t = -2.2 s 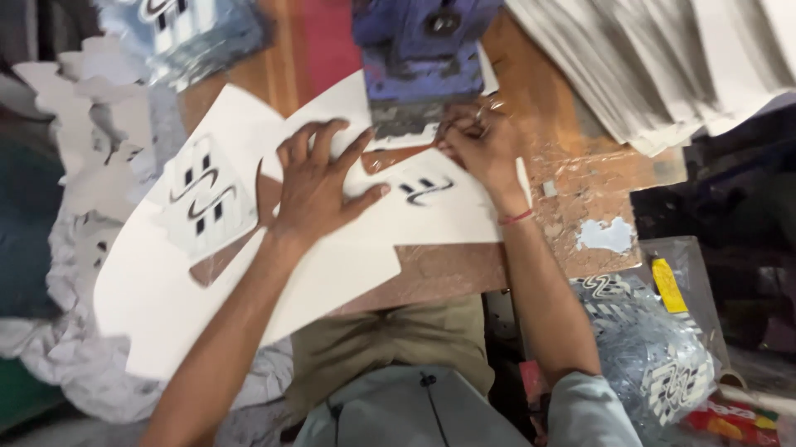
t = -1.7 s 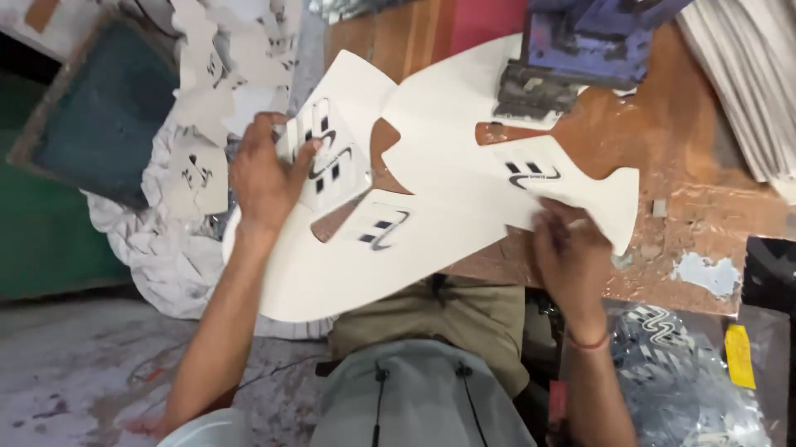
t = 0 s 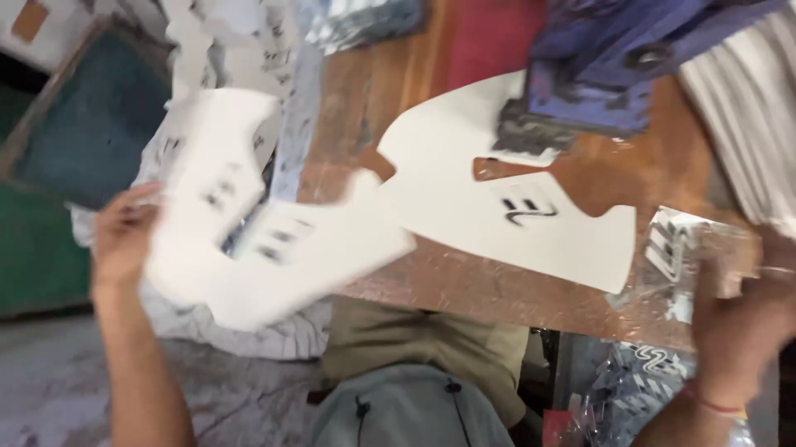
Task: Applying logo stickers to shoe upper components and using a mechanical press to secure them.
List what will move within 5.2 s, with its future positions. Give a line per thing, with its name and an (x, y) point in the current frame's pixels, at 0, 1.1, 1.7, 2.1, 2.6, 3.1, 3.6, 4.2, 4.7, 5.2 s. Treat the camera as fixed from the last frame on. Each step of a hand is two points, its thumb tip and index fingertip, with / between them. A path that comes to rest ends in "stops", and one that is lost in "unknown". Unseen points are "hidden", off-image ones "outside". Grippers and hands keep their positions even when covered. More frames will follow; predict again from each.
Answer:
white shoe upper with logo: (455, 180) (394, 208) (314, 262) (270, 230) stops
white shoe upper with logo: hidden hidden hidden (473, 232) (451, 264) (459, 165) (470, 195) (481, 151) (463, 167) (467, 160)
clear logo sticker sheet: (678, 255) (729, 269) (712, 267) (712, 267) (712, 267) (712, 267) (704, 258) (460, 174) (544, 112) (544, 118)
clear logo sticker sheet: (529, 154) (529, 154) (340, 161) (317, 148) stops
left hand: (135, 197)/(137, 185) (389, 106)/(372, 77) (361, 184)/(336, 123) (431, 140)/(450, 93) (489, 238)/(484, 149) (484, 133)/(482, 44) (488, 179)/(485, 120) (476, 184)/(493, 126) (492, 185)/(479, 118) (498, 174)/(487, 104)
right hand: (705, 250)/(733, 235) (740, 274)/(759, 278) unknown

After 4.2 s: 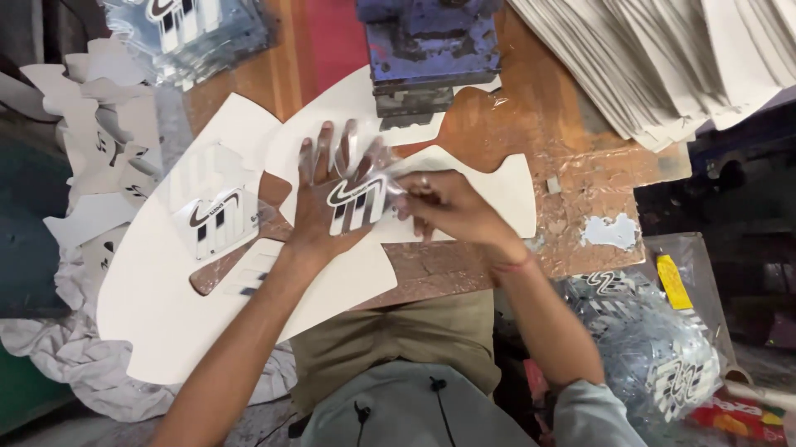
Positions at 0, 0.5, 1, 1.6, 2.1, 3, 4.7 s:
white shoe upper with logo: (177, 298) (177, 298) (177, 298) (177, 298) (177, 298) (242, 309) hidden
white shoe upper with logo: (373, 168) (360, 186) (359, 179) (360, 176) (360, 176) (402, 182) (402, 182)
clear logo sticker sheet: (354, 192) (419, 120) (419, 125) (417, 126) (419, 126) (249, 189) (249, 189)
clear logo sticker sheet: (215, 204) (215, 204) (215, 204) (215, 204) (215, 204) (286, 215) hidden
left hand: (381, 198)/(378, 143) (392, 195)/(363, 139) (393, 184)/(364, 126) (392, 186)/(363, 129) (376, 184)/(360, 126) (264, 179)/(247, 144) unknown
right hand: (409, 202)/(396, 190) (443, 118)/(447, 100) (443, 121)/(444, 109) (442, 121)/(442, 109) (444, 127)/(443, 115) (292, 183)/(295, 171) (467, 245)/(473, 243)

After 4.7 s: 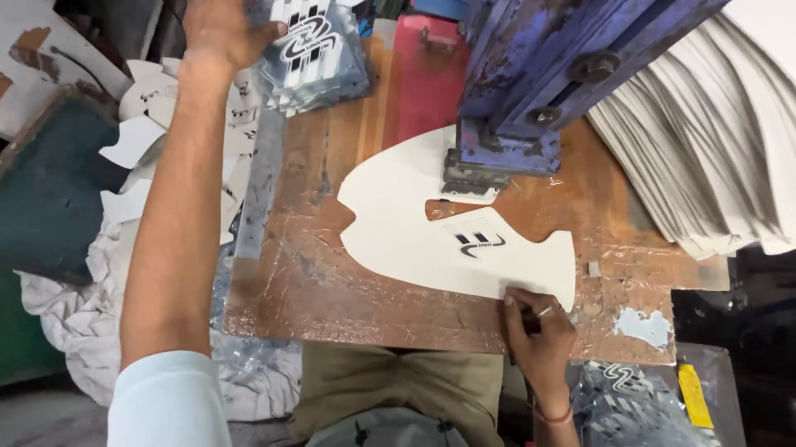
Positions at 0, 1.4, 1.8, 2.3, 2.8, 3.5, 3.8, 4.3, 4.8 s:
white shoe upper with logo: (410, 217) (265, 291) (300, 294) (263, 277) stops
white shoe upper with logo: hidden hidden (521, 230) (460, 287) (473, 281) (482, 219) (470, 214) (447, 219) (446, 209)
clear logo sticker sheet: hidden (651, 289) (651, 289) (651, 289) (651, 289) (651, 289) (699, 337) (482, 187) (487, 178)

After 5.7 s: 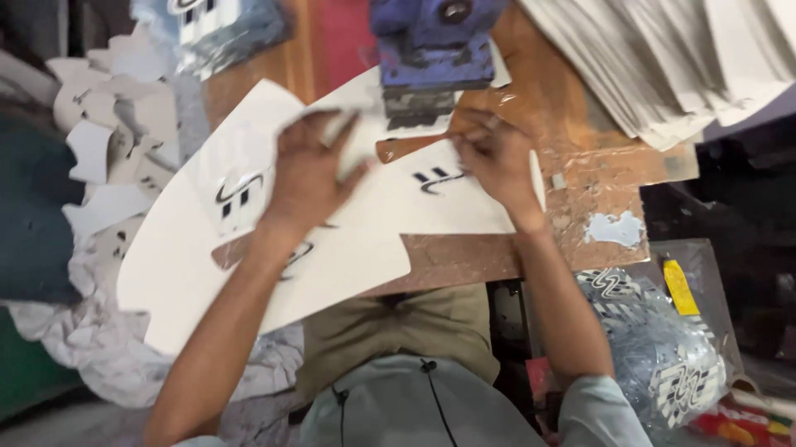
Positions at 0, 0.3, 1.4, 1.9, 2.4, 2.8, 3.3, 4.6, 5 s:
white shoe upper with logo: (199, 271) (183, 314) (238, 298) (42, 187) hidden hidden hidden hidden hidden
white shoe upper with logo: (373, 174) (325, 175) (325, 175) (325, 175) (325, 175) (325, 175) (325, 175) (239, 263) (248, 281)
clear logo sticker sheet: (236, 184) (211, 216) hidden hidden hidden hidden hidden hidden hidden
clear logo sticker sheet: (429, 122) (249, 174) stops
clear logo sticker sheet: hidden hidden hidden hidden outside outside outside (597, 222) (597, 222)
left hand: (365, 166)/(346, 115) (206, 200)/(178, 201) (284, 262)/(218, 186) (65, 238)/(67, 228) outside outside outside (229, 189)/(200, 186) (285, 180)/(285, 128)
right hand: (457, 143)/(461, 122) (480, 218)/(482, 209) (465, 341)/(455, 336) (439, 287)/(434, 274) (489, 223)/(497, 224) (484, 223)/(490, 219) (486, 224)/(493, 217) outside (532, 254)/(520, 226)

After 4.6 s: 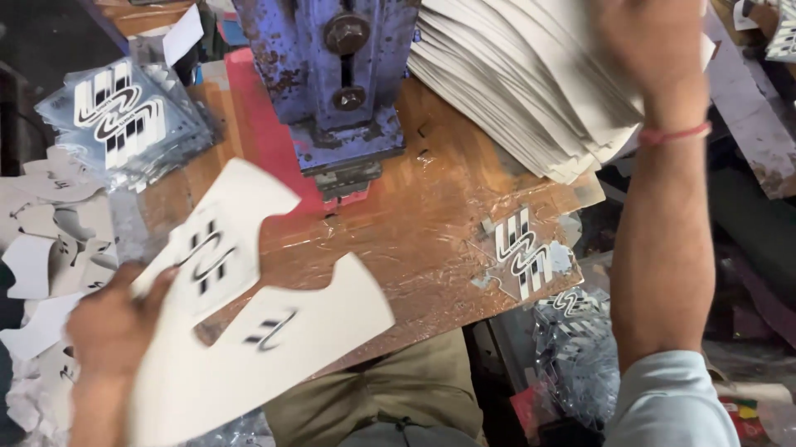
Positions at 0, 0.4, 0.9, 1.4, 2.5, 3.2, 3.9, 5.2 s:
white shoe upper with logo: (189, 351) (194, 369) (142, 368) (142, 368) (142, 368) (142, 368) (142, 368) (194, 403)
white shoe upper with logo: hidden (368, 219) (335, 302) (309, 248) (312, 237) (311, 243) (310, 230) (311, 230)
clear logo sticker sheet: (209, 261) (209, 261) (209, 261) (209, 261) (209, 261) (209, 261) (209, 261) (216, 301)
clear logo sticker sheet: (522, 252) (522, 252) (522, 252) (522, 252) (349, 179) (353, 190) (358, 185) (199, 261)
left hand: (171, 279)/(142, 281) (220, 264)/(219, 214) (353, 272)/(301, 210) (331, 210)/(279, 158) (336, 242)/(299, 193) (336, 241)/(302, 194) (323, 237)/(300, 190) (258, 435)/(262, 423)
right hand: outside/(611, 5) (458, 289)/(442, 266) (421, 261)/(433, 213) (396, 188)/(418, 178) (376, 180)/(379, 169) (373, 185)/(377, 173) (384, 188)/(381, 171) (248, 318)/(228, 286)

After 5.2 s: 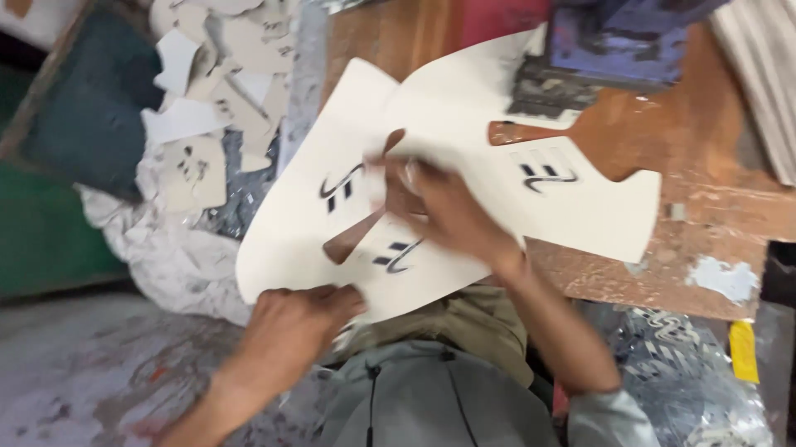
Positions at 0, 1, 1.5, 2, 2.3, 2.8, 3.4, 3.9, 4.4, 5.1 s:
white shoe upper with logo: (470, 137) (470, 137) (463, 155) (279, 220) (323, 237) (274, 210) stops
white shoe upper with logo: hidden hidden hidden hidden (650, 149) (473, 239) (473, 158) (479, 167) (469, 167) (479, 164)
clear logo sticker sheet: (379, 180) (745, 257) (755, 278) (755, 278) (755, 278) (755, 278) (755, 278) outside (511, 144) (554, 119)
left hand: (353, 318)/(359, 309) (328, 104)/(305, 61) (504, 71)/(491, 44) (303, 148)/(262, 107) (422, 146)/(423, 73) (503, 214)/(490, 117) (513, 128)/(489, 38) (501, 181)/(500, 115) (494, 181)/(504, 121) (509, 180)/(503, 110)
right hand: (388, 208)/(383, 165) (678, 249)/(689, 247) outside unknown

